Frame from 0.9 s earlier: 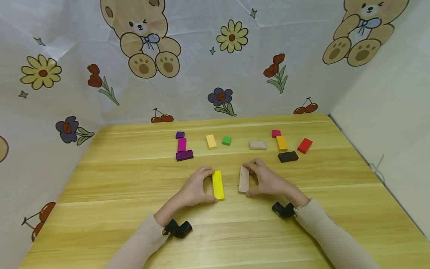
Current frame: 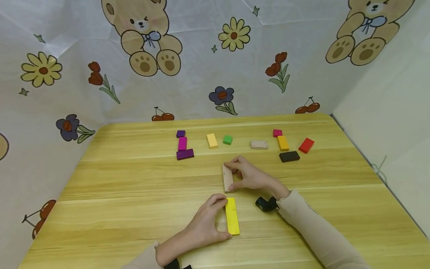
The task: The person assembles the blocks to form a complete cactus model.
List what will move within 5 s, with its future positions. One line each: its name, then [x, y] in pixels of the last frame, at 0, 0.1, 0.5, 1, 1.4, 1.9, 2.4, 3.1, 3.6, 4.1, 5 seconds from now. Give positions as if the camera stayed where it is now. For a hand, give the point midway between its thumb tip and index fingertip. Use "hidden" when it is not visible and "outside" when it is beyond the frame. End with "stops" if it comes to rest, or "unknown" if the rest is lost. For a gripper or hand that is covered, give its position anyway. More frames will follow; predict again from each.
small green block: [228, 140] [228, 140] [228, 140] [228, 140] [228, 140] [228, 140] [228, 140] [227, 141] [228, 155] [225, 164] [226, 165]
left hand: [233, 219] [234, 220] [234, 219] [234, 220] [234, 219] [232, 196] [232, 198] unknown
right hand: [229, 176] [228, 177] [227, 181] [228, 183] [229, 182] [236, 161] [233, 139] [233, 141] [234, 154] [232, 165] [237, 165]

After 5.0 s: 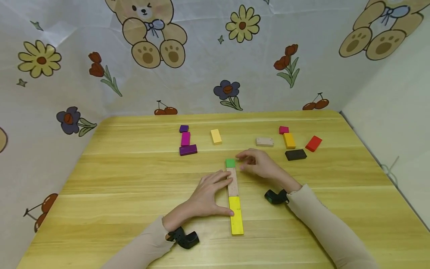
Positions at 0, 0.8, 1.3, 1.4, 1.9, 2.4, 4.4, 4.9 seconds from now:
black block: [296, 155] [296, 155] [295, 155] [295, 155] [295, 155] [284, 155] [246, 176] [247, 176]
right hand: [242, 163] [307, 151] [305, 154] [305, 154] [305, 155] [294, 157] [256, 175] [274, 145]

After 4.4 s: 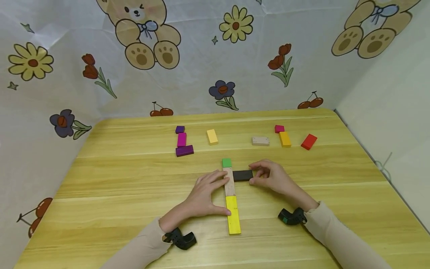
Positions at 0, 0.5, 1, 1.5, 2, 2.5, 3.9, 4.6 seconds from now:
short natural wood block: [260, 140] [260, 140] [260, 141] [259, 142] [256, 141] [253, 140] [250, 161] [250, 162]
right hand: [253, 174] [269, 144] [268, 142] [266, 145] [261, 142] [259, 140] [256, 162] [257, 162]

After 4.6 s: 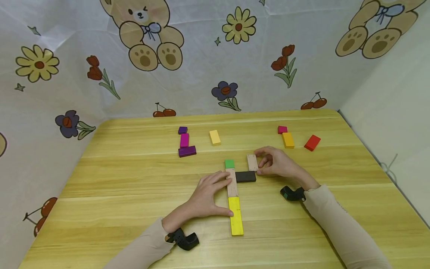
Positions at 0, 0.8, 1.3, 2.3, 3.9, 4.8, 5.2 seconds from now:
red block: [312, 143] [312, 143] [312, 142] [299, 133] [251, 147] stops
right hand: [259, 163] [323, 135] [318, 143] [305, 134] [259, 147] [257, 147] [259, 142]

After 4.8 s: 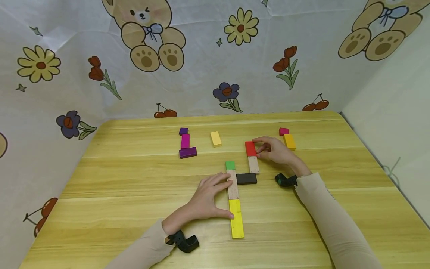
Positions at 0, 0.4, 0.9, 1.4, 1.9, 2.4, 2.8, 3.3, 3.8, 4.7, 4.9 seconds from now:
short pale yellow block: [216, 139] [216, 139] [216, 139] [216, 139] [216, 139] [216, 139] [217, 139] [221, 140] [226, 150] [228, 153] [229, 153]
right hand: [258, 148] [261, 143] [254, 165] unknown

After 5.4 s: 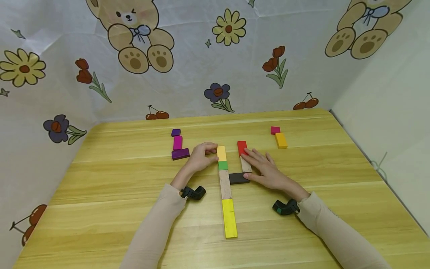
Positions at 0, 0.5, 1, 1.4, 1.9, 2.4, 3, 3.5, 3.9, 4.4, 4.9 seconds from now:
left hand: [221, 152] [223, 146] [229, 174] [232, 189] [231, 190] unknown

